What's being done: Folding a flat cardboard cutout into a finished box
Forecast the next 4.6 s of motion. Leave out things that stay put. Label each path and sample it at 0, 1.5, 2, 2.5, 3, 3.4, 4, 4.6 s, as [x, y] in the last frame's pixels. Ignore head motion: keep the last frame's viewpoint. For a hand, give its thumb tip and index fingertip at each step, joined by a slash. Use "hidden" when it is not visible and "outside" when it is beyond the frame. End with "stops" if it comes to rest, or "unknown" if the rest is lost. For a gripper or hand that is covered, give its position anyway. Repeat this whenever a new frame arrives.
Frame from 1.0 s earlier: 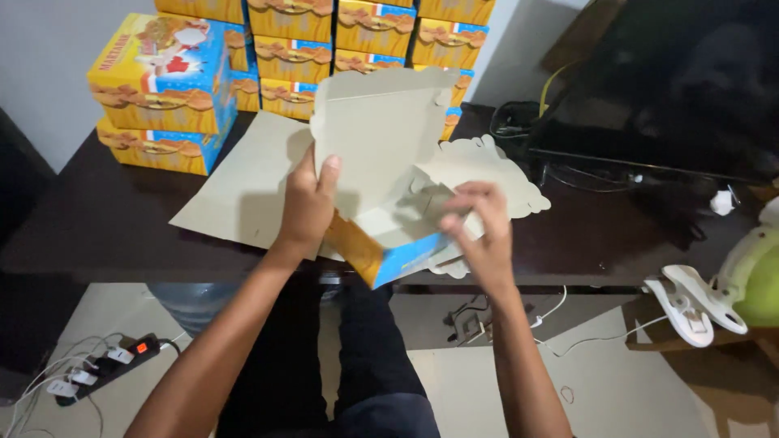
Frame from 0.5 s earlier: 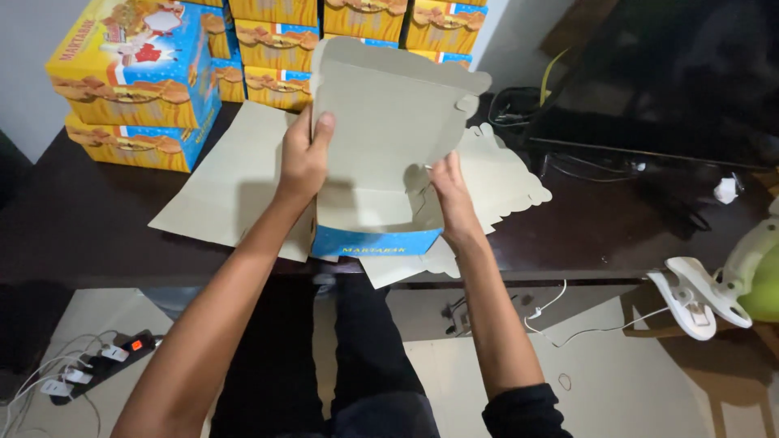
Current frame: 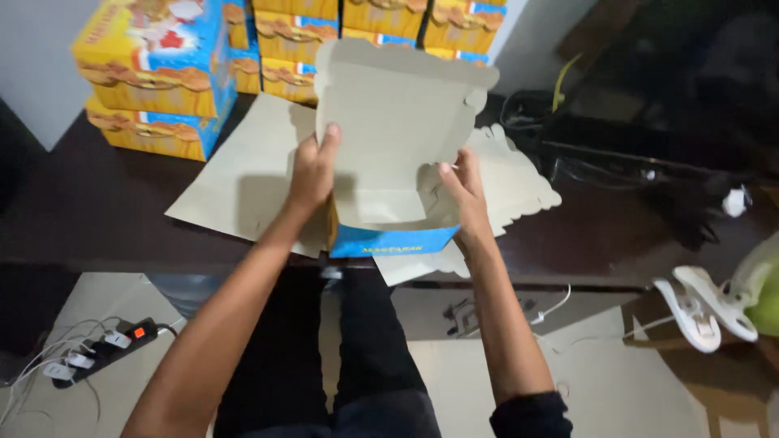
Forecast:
yellow and blue cardboard martabak box: [393, 161] [396, 183] [402, 182] [400, 188] [397, 188] [399, 190] [398, 190] [395, 181]
left hand: [333, 127]/[341, 138] [453, 167]/[460, 174] [462, 196]/[443, 202] [439, 219]/[451, 226] [456, 205]/[470, 209] [465, 199]/[478, 200] [465, 196]/[486, 218] [466, 208]/[470, 227]
right hand: [436, 165]/[443, 141] [456, 214]/[463, 214] [460, 221]/[466, 226] [456, 225]/[467, 236] [466, 219]/[479, 227] [475, 213]/[488, 219] [478, 219]/[488, 224] [476, 222]/[486, 226]

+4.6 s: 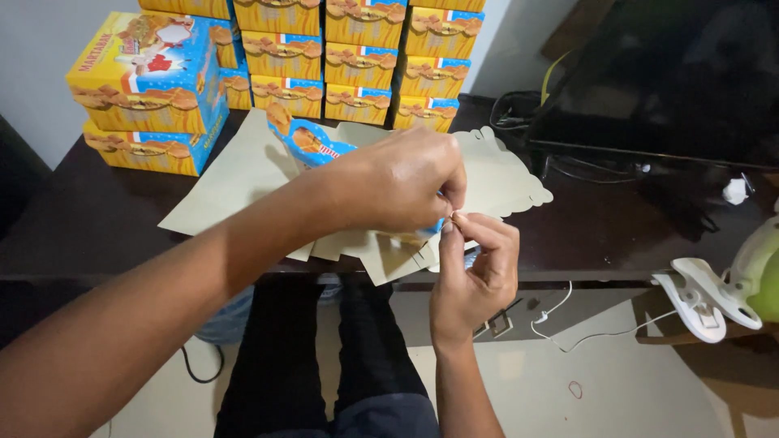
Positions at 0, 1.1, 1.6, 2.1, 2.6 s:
left hand: [440, 205]/[446, 224] [445, 204]/[444, 214] [452, 198]/[437, 184] [454, 192]/[458, 185] [335, 114]/[339, 124]
right hand: [451, 219]/[460, 222] [446, 213]/[476, 206] [435, 222]/[484, 191] [412, 207]/[470, 163] [441, 175]/[464, 143]

